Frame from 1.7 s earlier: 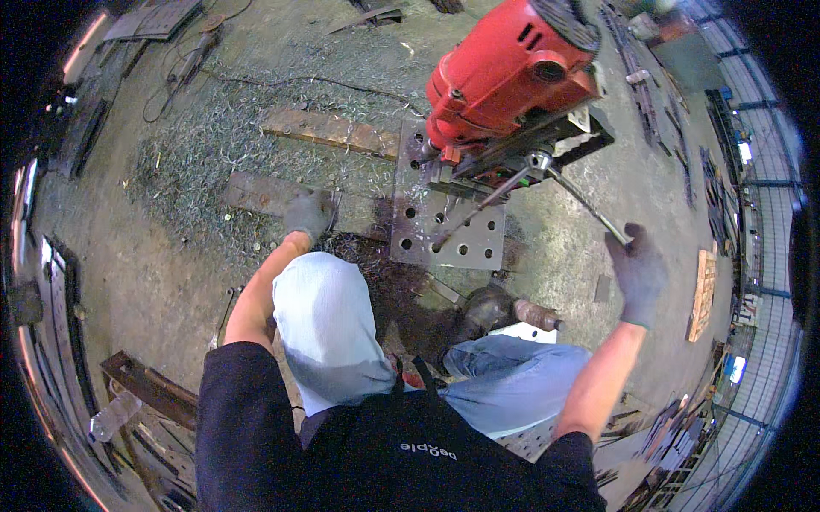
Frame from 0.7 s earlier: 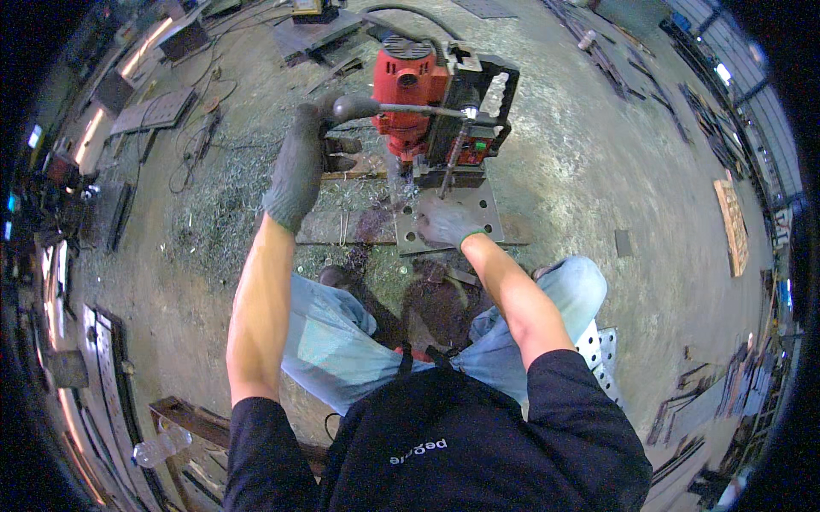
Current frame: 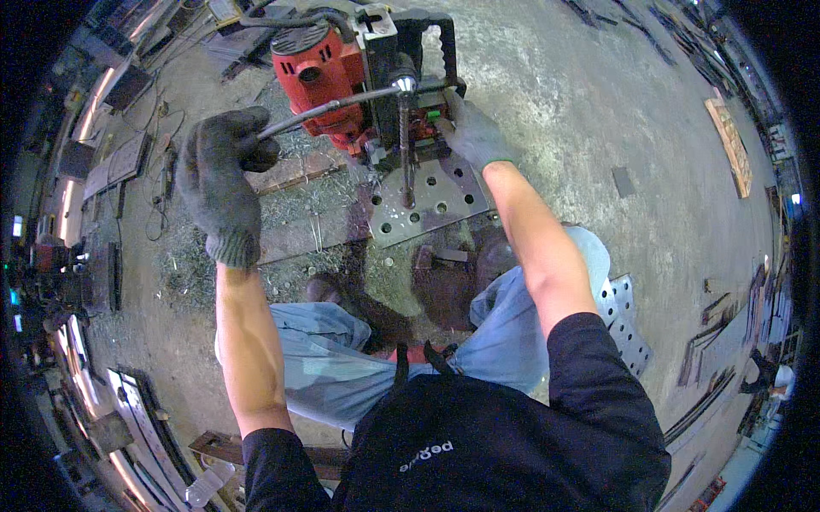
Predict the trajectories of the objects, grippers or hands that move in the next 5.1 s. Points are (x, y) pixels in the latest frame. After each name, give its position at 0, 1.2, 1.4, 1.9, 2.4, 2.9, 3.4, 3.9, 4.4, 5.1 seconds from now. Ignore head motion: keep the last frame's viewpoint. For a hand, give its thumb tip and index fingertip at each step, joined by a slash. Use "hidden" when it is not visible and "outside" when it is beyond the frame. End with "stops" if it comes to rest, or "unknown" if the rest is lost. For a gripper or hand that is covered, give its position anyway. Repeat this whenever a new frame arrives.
three-spoke metal drill feed handle: (405, 84) (400, 88) (401, 89) (382, 94) (396, 94) (405, 95) (417, 89) (455, 108) (397, 97) (358, 113)
grimy plastic coolant bottle: (563, 235) (563, 235) (563, 235) (563, 235) (563, 235) (563, 235) (563, 235) (563, 235) (569, 215) (582, 164)
left hand: (214, 122)/(252, 116) (214, 119)/(252, 120) (215, 121)/(254, 120) (222, 119)/(255, 115) (221, 109)/(258, 110) outside/(359, 15) outside/(398, 0) (335, 19)/(333, 57) outside/(408, 2) (238, 100)/(261, 106)
right hand: (446, 122)/(451, 96) (430, 130)/(443, 112) (430, 122)/(443, 114) (433, 116)/(442, 116) (442, 111)/(450, 108) (447, 121)/(448, 110) (520, 24)/(509, 31) (635, 227)/(647, 211) (574, 241)/(587, 239) (618, 120)/(584, 101)

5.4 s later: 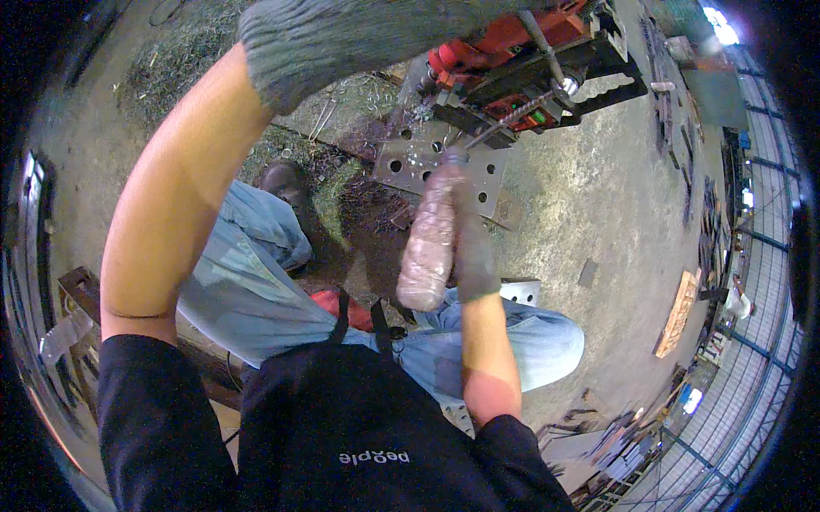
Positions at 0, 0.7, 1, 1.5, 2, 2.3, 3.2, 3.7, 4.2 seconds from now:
three-spoke metal drill feed handle: (568, 84) (574, 72) (582, 72) (577, 64) (584, 78) (590, 102) (575, 117) (565, 112) (584, 89)
grimy plastic coolant bottle: (432, 233) (421, 210) (412, 233) (410, 229) (408, 225) (412, 229) (399, 232) (405, 217) (402, 233)
left hand: outside (504, 5)/outside outside outside outside outside outside outside outside
right hand: (476, 186)/(445, 191) (414, 189)/(432, 175) (420, 188)/(410, 194) (427, 183)/(409, 185) (418, 183)/(407, 184) (426, 176)/(402, 176) (416, 180)/(393, 187) (415, 186)/(402, 183) (407, 191)/(399, 197)

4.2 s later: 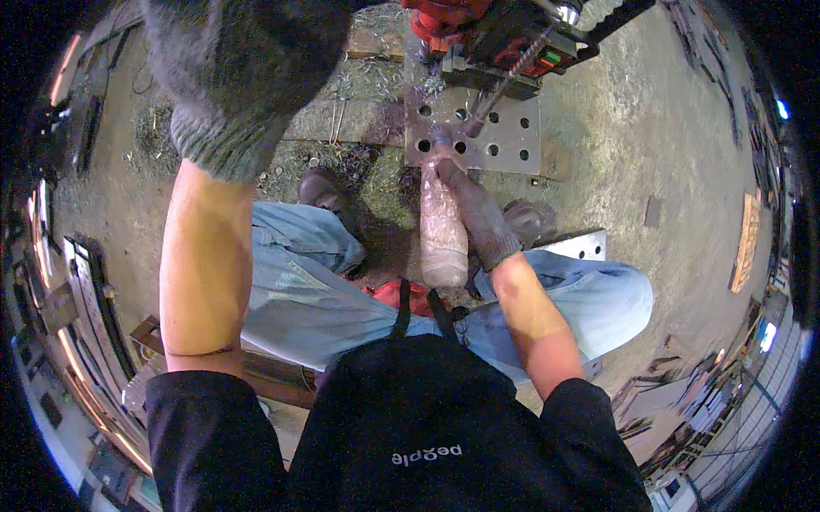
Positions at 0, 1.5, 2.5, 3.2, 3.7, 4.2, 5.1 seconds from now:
three-spoke metal drill feed handle: (565, 14) (548, 143) (541, 115) (549, 130) (550, 128) (551, 128) (564, 110)
grimy plastic coolant bottle: (442, 215) (406, 202) (402, 207) (416, 202) (414, 210) (416, 209) (415, 192)
right hand: (435, 171)/(432, 178) (407, 177)/(405, 167) (405, 157)/(393, 169) (422, 165)/(413, 159) (424, 158)/(402, 175) (424, 160)/(405, 171) (409, 177)/(425, 153)

